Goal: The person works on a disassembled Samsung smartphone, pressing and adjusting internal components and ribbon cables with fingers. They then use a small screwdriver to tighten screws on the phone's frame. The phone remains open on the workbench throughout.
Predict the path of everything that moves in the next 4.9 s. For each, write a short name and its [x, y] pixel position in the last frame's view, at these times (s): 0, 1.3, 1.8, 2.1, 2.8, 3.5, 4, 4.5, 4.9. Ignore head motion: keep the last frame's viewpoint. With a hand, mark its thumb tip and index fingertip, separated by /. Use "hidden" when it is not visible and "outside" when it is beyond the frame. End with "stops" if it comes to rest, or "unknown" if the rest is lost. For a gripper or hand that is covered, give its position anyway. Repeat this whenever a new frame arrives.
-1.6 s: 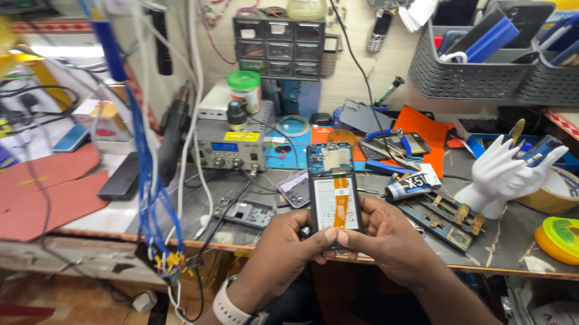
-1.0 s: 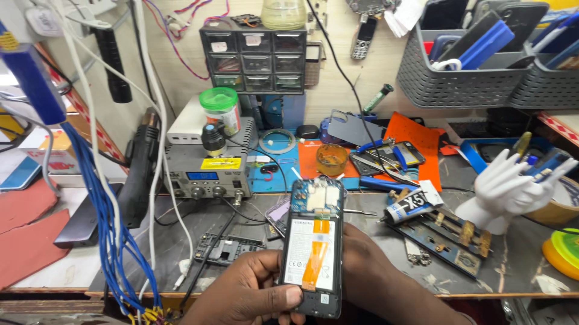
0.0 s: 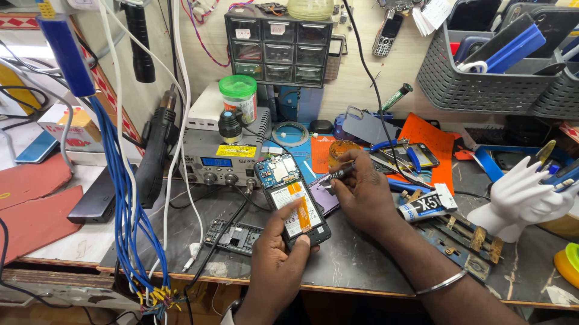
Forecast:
silver and black precision screwdriver: [337, 174] [367, 224] [369, 226] [371, 227] [373, 228] [378, 229] [367, 239] [359, 241] [360, 233]
left hand: [306, 237]/[300, 203] [321, 236]/[320, 233] [322, 238]/[322, 232] [324, 238]/[325, 232] [325, 239]/[325, 233] [322, 235]/[325, 229] [322, 235]/[324, 229] [320, 235]/[321, 230] [318, 235]/[319, 229]
right hand: [334, 184]/[343, 160] [359, 236]/[377, 209] [362, 236]/[379, 211] [364, 238]/[382, 212] [365, 239]/[382, 213] [368, 240]/[388, 214] [356, 251]/[375, 226] [349, 256]/[359, 229] [342, 242]/[359, 221]

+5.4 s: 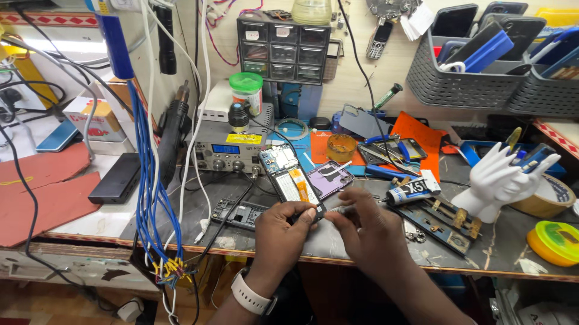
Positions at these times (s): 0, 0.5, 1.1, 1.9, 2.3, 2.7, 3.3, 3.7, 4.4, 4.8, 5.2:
silver and black precision screwdriver: [346, 209] [342, 210] [348, 203] [359, 212] [368, 206] [363, 207] [369, 207] [370, 208] [372, 207] [364, 207] [357, 210]
left hand: [312, 212]/[312, 209] [312, 211]/[313, 207] [315, 218]/[319, 214] [316, 219]/[318, 215] [319, 220]/[321, 214] [318, 220]/[321, 214] [319, 221]/[319, 207] [318, 220]/[317, 205] [320, 221]/[321, 207] [322, 222]/[323, 215] [322, 226]/[324, 218]
right hand: [327, 216]/[342, 195] [334, 221]/[340, 190] [332, 213]/[332, 211] [357, 192]/[345, 204] [365, 208]/[379, 187] [353, 214]/[368, 193] [360, 212]/[376, 193] [358, 209]/[378, 198] [363, 206]/[378, 196] [361, 207]/[372, 192] [346, 217]/[345, 208]

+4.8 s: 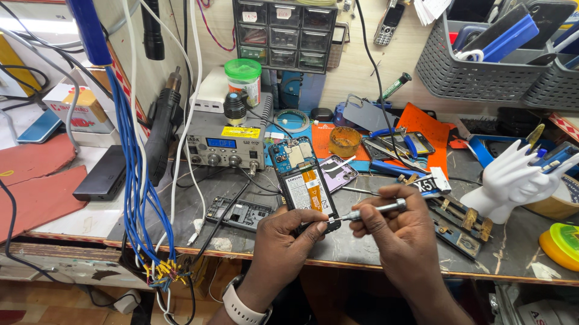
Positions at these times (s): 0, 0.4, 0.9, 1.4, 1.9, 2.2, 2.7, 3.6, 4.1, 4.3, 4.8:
silver and black precision screwdriver: [372, 210] [363, 211] [355, 219] [398, 211] [355, 299] [384, 232] [369, 219] [378, 221] [367, 230] [365, 232] [360, 230]
left hand: [325, 226]/[326, 218] [325, 230]/[327, 221] [323, 230]/[326, 221] [317, 221]/[321, 215] [317, 223]/[321, 217] [316, 222]/[319, 216] [319, 222]/[322, 217] [321, 222]/[323, 209] [321, 221]/[323, 206] stops
right hand: [369, 210]/[380, 194] [351, 219]/[349, 208] [336, 226]/[339, 226] [396, 190]/[386, 204] [364, 252]/[357, 261] [381, 243]/[396, 225] [364, 227]/[380, 212] [373, 231]/[388, 214] [361, 239]/[376, 222] [357, 240]/[373, 225] [349, 246]/[360, 216]

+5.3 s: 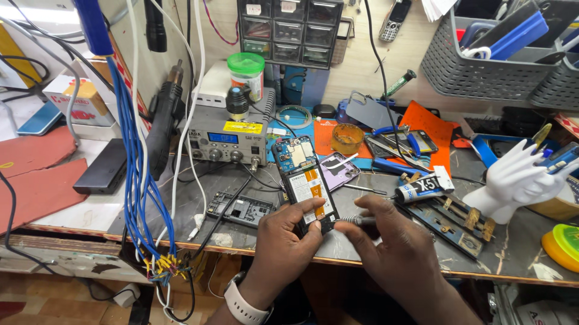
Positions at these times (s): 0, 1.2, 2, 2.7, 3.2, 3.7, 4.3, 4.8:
opened Samsung smartphone: [304, 185] [296, 183] [292, 186] [300, 182] stops
silver and black precision screwdriver: [364, 221] [354, 220] [336, 164] [378, 217] [373, 217] stops
left hand: [318, 225]/[322, 200] [308, 222]/[311, 198] [311, 218]/[311, 206] [317, 216]/[314, 202] [318, 215]/[317, 205] stops
right hand: [338, 225]/[357, 196] [337, 228]/[352, 204] [329, 167]/[336, 157] [372, 220]/[388, 205] [367, 221]/[383, 206] [366, 222]/[382, 207] [363, 224]/[379, 210] [360, 218]/[377, 210]

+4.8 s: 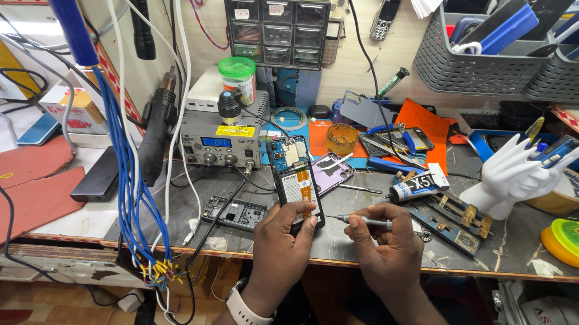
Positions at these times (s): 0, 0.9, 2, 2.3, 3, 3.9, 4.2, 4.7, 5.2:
opened Samsung smartphone: [295, 183] [294, 188] [292, 188] [279, 187] [290, 188] stops
silver and black precision screwdriver: [365, 221] [359, 217] [356, 211] [359, 172] [366, 197] [357, 213] [370, 210] [374, 223] [365, 223]
left hand: [315, 220]/[313, 208] [311, 219]/[308, 206] [310, 219]/[306, 205] [304, 215]/[298, 202] [310, 215]/[305, 201] [313, 219]/[311, 210] [308, 218]/[308, 193] [309, 230]/[311, 200] [308, 229]/[312, 200]
right hand: [354, 220]/[372, 212] [340, 225]/[360, 195] [336, 227]/[350, 191] [347, 176]/[357, 166] [361, 201]/[370, 183] [356, 222]/[363, 202] [366, 216]/[375, 198] [368, 230]/[380, 209] [359, 232]/[370, 212]

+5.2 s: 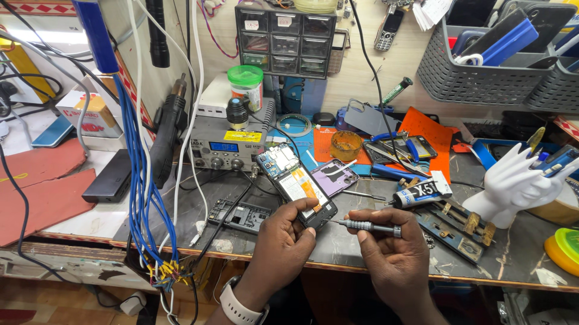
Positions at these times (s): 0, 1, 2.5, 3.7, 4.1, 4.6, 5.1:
silver and black precision screwdriver: [369, 227] [367, 224] [368, 224] [364, 229] [361, 231] [356, 223] [347, 223]
left hand: [313, 231]/[317, 203] [323, 233]/[320, 223] [324, 228]/[321, 223] [314, 226]/[322, 212] [312, 229]/[321, 211] [308, 229]/[316, 209] [305, 230]/[314, 208]
right hand: [362, 235]/[373, 216] [364, 234]/[373, 213] [366, 234]/[376, 213] [358, 237]/[370, 219] [342, 233]/[361, 216] [335, 228]/[355, 208] [334, 230]/[345, 205]

